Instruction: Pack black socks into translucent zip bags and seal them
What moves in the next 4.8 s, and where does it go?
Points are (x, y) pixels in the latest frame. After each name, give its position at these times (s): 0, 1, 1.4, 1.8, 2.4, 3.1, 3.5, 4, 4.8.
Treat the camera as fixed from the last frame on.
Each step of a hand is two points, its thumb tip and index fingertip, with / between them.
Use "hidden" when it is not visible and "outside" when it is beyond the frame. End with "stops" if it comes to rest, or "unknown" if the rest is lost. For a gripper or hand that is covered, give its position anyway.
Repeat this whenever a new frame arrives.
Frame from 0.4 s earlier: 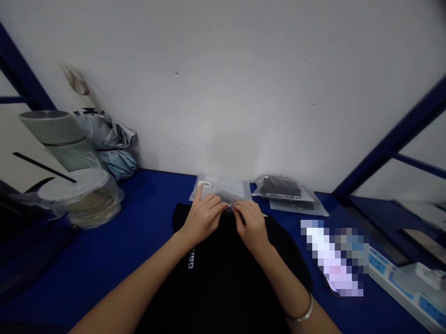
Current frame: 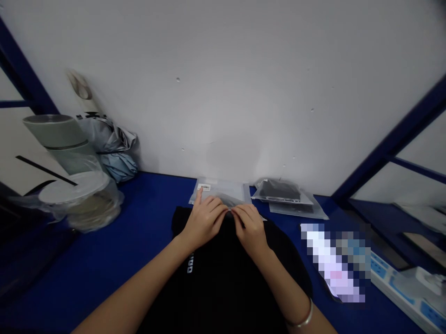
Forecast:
left hand: (225, 210)/(227, 212) (217, 204)/(221, 204) (222, 209)/(229, 204) (218, 206)/(225, 208) (218, 209)/(226, 209) (221, 208)/(224, 211) (224, 212)/(229, 211) (216, 205)/(223, 206) (224, 209)/(228, 210)

